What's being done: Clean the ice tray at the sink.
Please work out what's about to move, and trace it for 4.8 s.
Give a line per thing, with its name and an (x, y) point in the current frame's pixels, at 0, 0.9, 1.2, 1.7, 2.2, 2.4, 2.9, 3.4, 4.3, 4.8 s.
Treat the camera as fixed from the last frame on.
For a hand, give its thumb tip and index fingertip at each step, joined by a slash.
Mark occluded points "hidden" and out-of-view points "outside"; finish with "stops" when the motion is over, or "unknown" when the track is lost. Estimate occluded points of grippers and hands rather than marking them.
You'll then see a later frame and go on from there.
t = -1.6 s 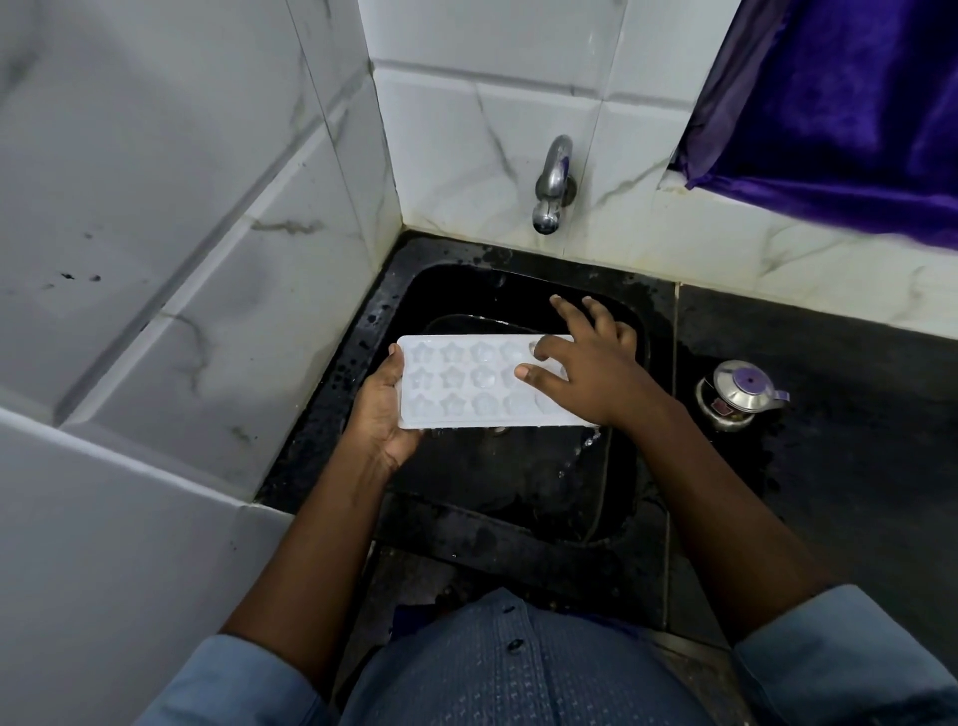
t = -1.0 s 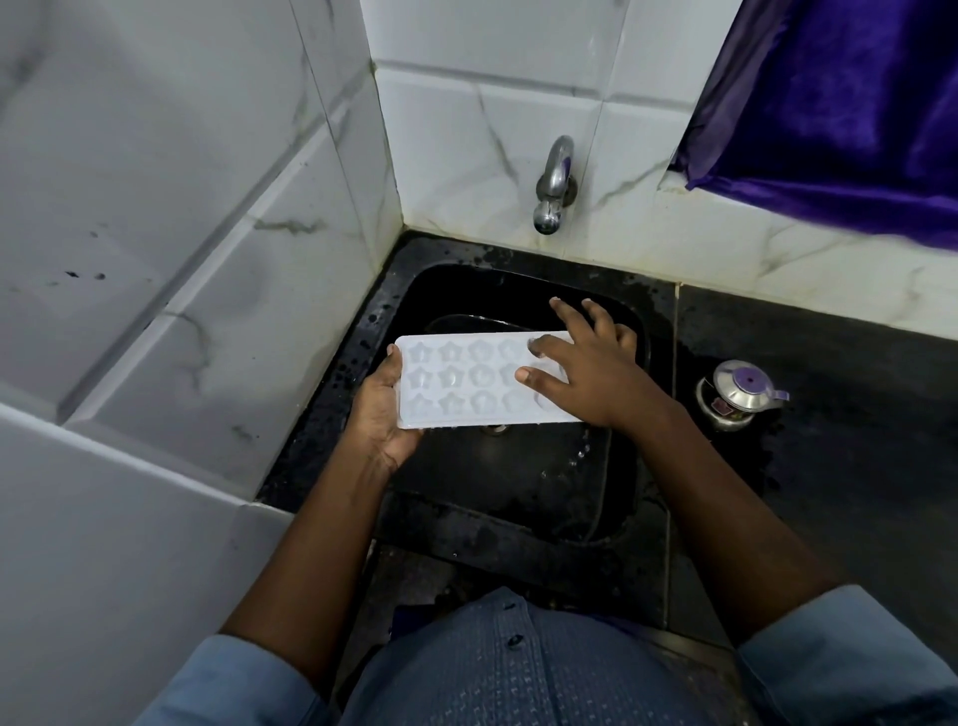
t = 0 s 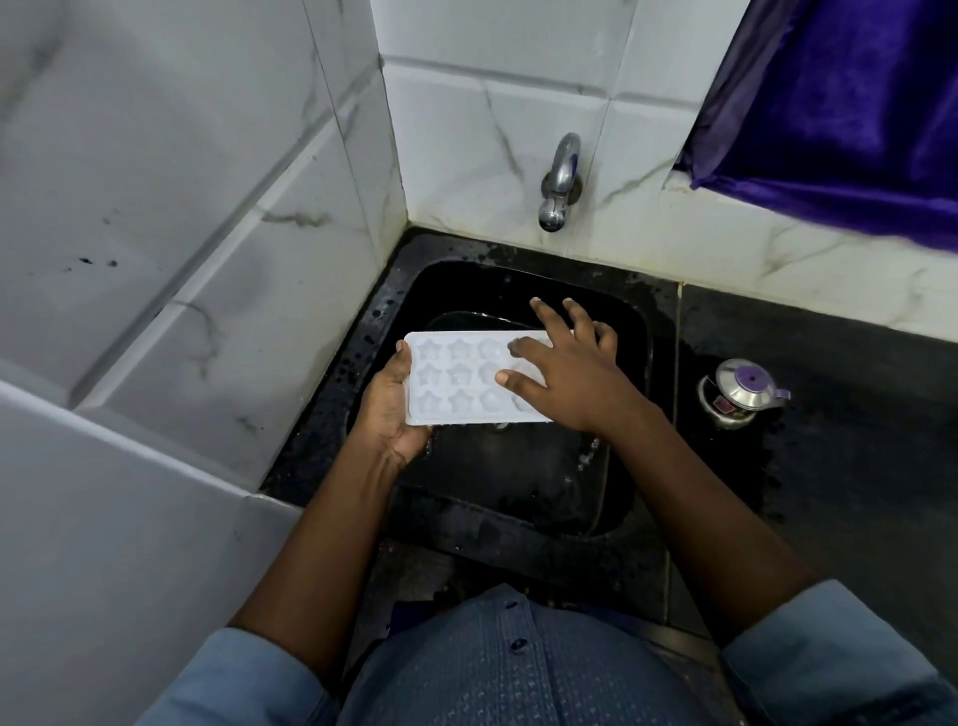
white plastic ice tray: (507, 377) (509, 377) (518, 379) (519, 383) (513, 386) (518, 388) (526, 389) stops
left hand: (408, 342)/(453, 350) (411, 339)/(457, 350) (418, 339)/(464, 350) (419, 345)/(466, 357) (410, 352)/(457, 361) (414, 354)/(464, 365) (425, 353)/(474, 365) (427, 355)/(474, 364) (424, 349)/(469, 358) (425, 350)/(467, 359)
right hand: (504, 368)/(512, 352) (505, 364)/(517, 360) (491, 369)/(507, 353) (482, 378)/(495, 361) (479, 385)/(491, 364) (478, 383)/(494, 369) (457, 384)/(470, 365) (445, 384)/(462, 356) (432, 418)/(445, 386) (428, 427)/(440, 393)

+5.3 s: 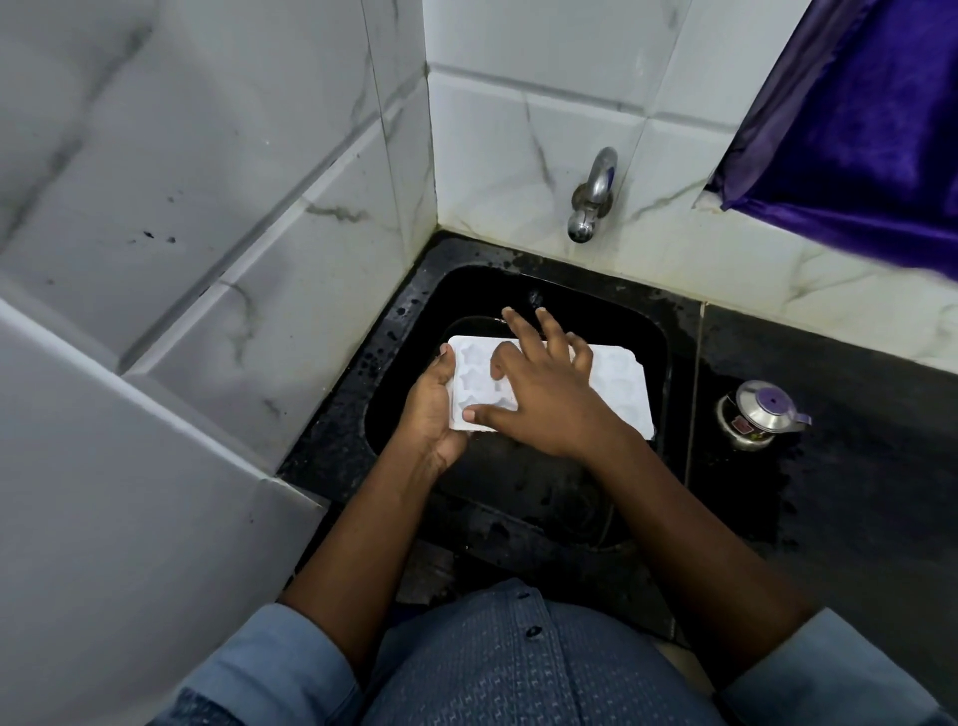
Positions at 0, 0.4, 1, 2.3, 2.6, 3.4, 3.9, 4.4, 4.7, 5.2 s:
white plastic ice tray: (548, 388) (546, 386) (538, 382) (535, 384) (534, 386) (524, 380) (527, 382) (526, 379) (529, 381) (522, 374)
left hand: (453, 345)/(495, 360) (450, 342)/(497, 362) (439, 342)/(485, 358) (436, 343)/(482, 358) (438, 344)/(485, 359) (427, 338)/(472, 350) (429, 341)/(473, 354) (430, 336)/(474, 350) (432, 336)/(476, 350) (425, 332)/(476, 342)
right hand: (467, 409)/(496, 382) (478, 410)/(491, 387) (501, 399)/(525, 385) (494, 405)/(511, 389) (496, 404)/(511, 390) (535, 397)/(552, 383) (522, 398)/(538, 388) (529, 384)/(544, 383) (531, 381)/(544, 380) (538, 382)/(548, 373)

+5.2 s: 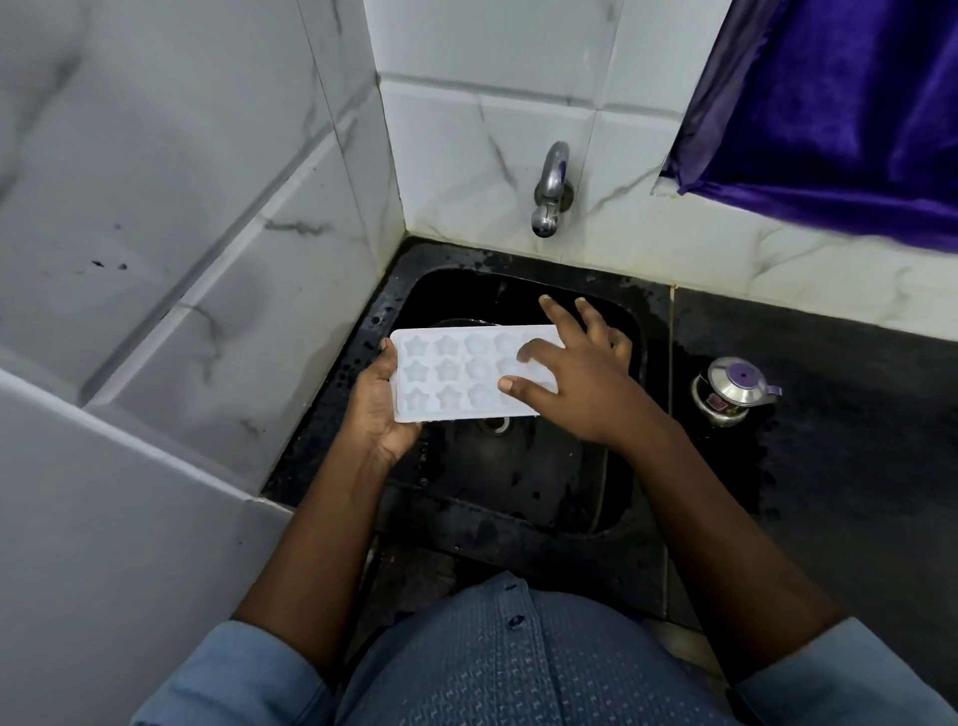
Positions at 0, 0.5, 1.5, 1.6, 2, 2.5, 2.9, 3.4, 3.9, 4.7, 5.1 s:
right hand: (507, 377)/(519, 367) (523, 372)/(541, 378) (523, 377)/(543, 386) (517, 383)/(533, 384) (544, 387)/(566, 375) (540, 383)/(558, 375) (545, 376)/(554, 354) (550, 411)/(556, 385) (552, 397)/(566, 390) (553, 396)/(563, 384) (533, 405)/(542, 390)

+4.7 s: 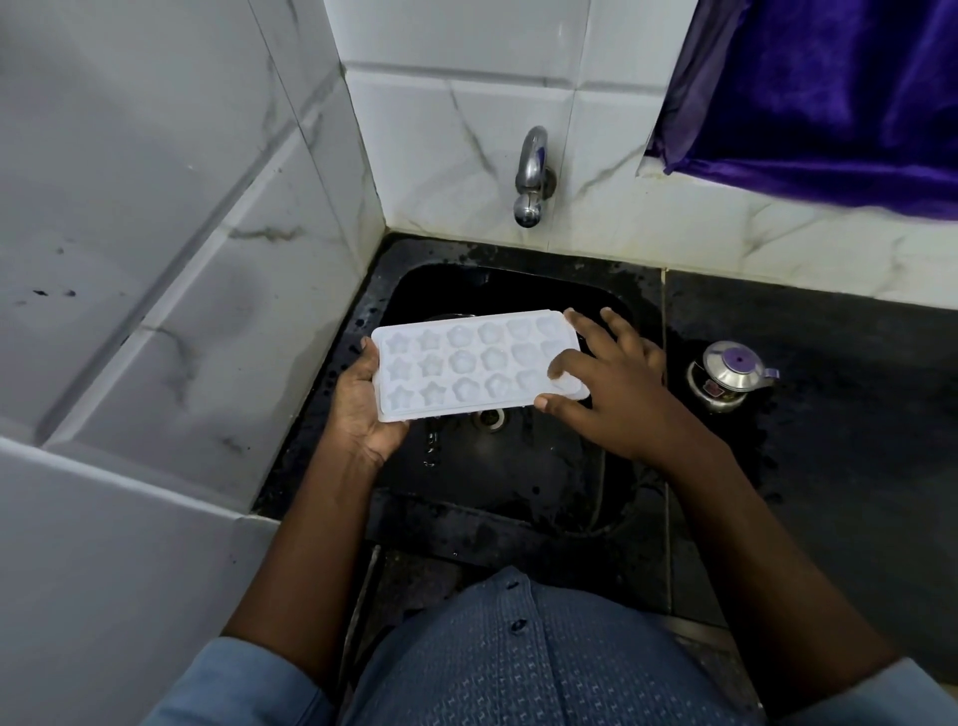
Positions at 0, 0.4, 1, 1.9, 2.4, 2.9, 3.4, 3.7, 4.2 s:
white plastic ice tray: (479, 365) (483, 367) (484, 368) (486, 371) (489, 372) stops
left hand: (377, 335)/(427, 338) (380, 339)/(430, 339) (379, 338)/(424, 341) (382, 340)/(431, 345) (384, 341)/(433, 346) (394, 341)/(449, 347) (392, 338)/(447, 345) (392, 336)/(443, 343) (396, 337)/(451, 345)
right hand: (542, 399)/(554, 384) (522, 409)/(532, 391) (521, 413)/(530, 390) (492, 427)/(505, 400) (493, 423)/(504, 400) (471, 433)/(479, 404) (467, 434)/(475, 406) (467, 429)/(476, 402) (452, 433)/(460, 397)

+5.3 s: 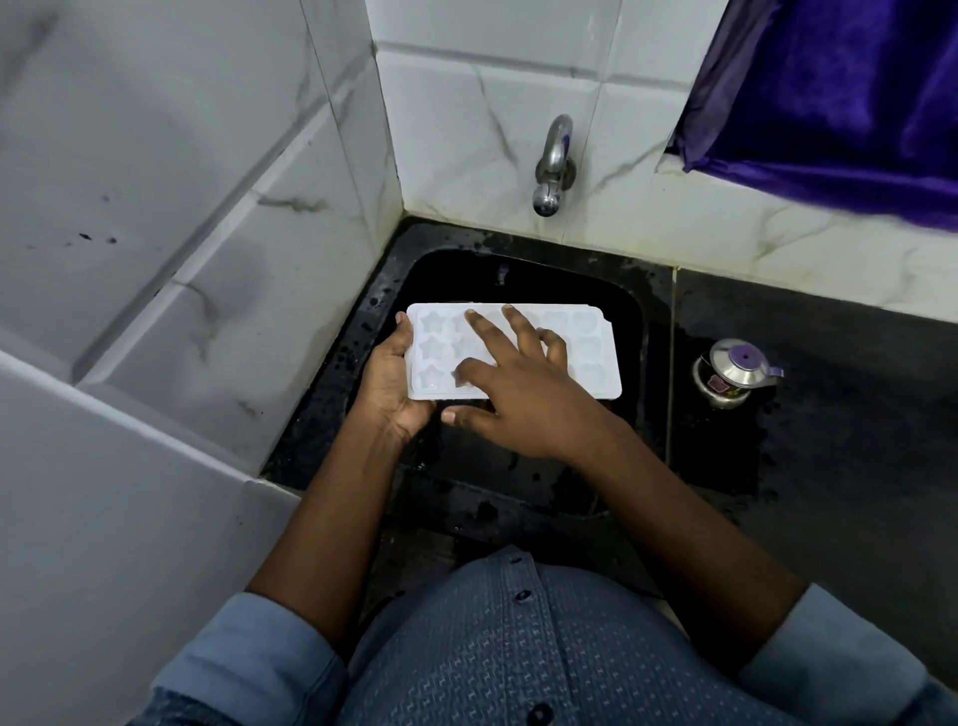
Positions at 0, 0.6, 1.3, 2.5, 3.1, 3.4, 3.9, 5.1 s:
white plastic ice tray: (512, 352) (514, 353) (509, 347) (516, 346) (473, 338) (490, 323) (512, 281) (529, 215)
left hand: (418, 312)/(470, 323) (420, 311)/(477, 326) (421, 309)/(473, 321) (420, 323)/(462, 316) (377, 310)/(424, 315) (395, 293)/(437, 302) (414, 258)/(453, 265) (406, 183)/(450, 185)
right hand: (448, 412)/(458, 381) (430, 415)/(436, 379) (426, 409)/(428, 374) (409, 401)/(429, 322) (522, 337)/(545, 288) (551, 276)/(555, 282) (584, 241)/(583, 239) (613, 257)/(637, 186)

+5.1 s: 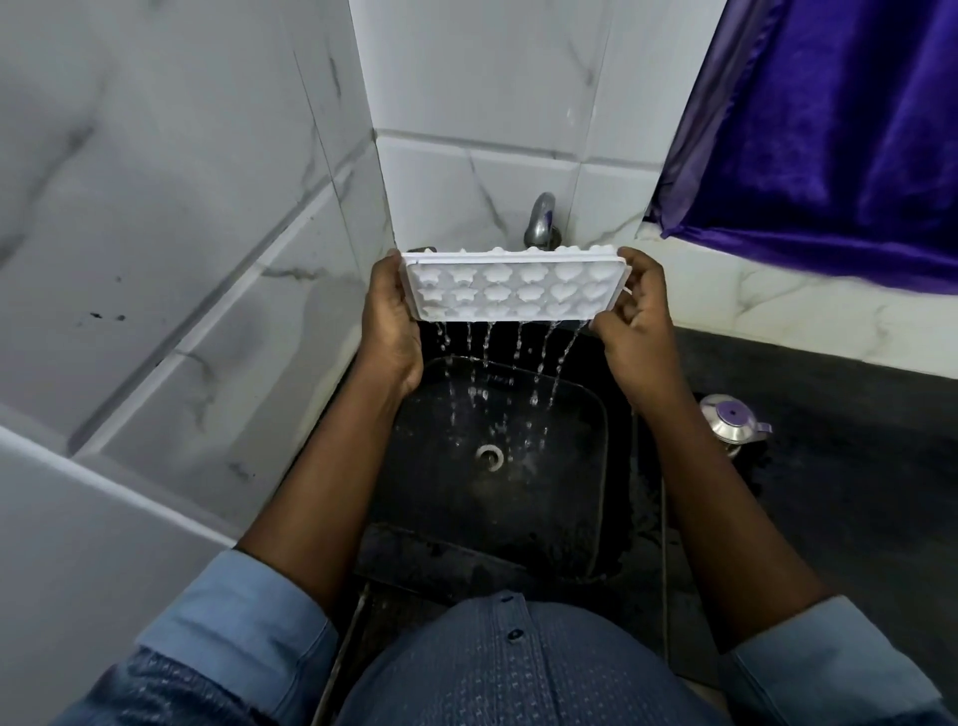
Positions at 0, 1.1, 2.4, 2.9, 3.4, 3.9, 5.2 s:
white plastic ice tray: (515, 286) (521, 241) (504, 251) (514, 321) (503, 332) (488, 327) (486, 326)
left hand: (400, 258)/(441, 260) (366, 224)/(411, 192) (346, 251)/(378, 218) (412, 297)/(444, 315) (419, 301)/(451, 316) (401, 304)/(434, 313) (398, 306)/(428, 318)
right hand: (595, 322)/(615, 259) (613, 308)/(628, 236) (602, 306)/(616, 240) (591, 334)/(588, 293) (565, 289)/(556, 306) (532, 265)/(530, 275) (544, 256)/(548, 269)

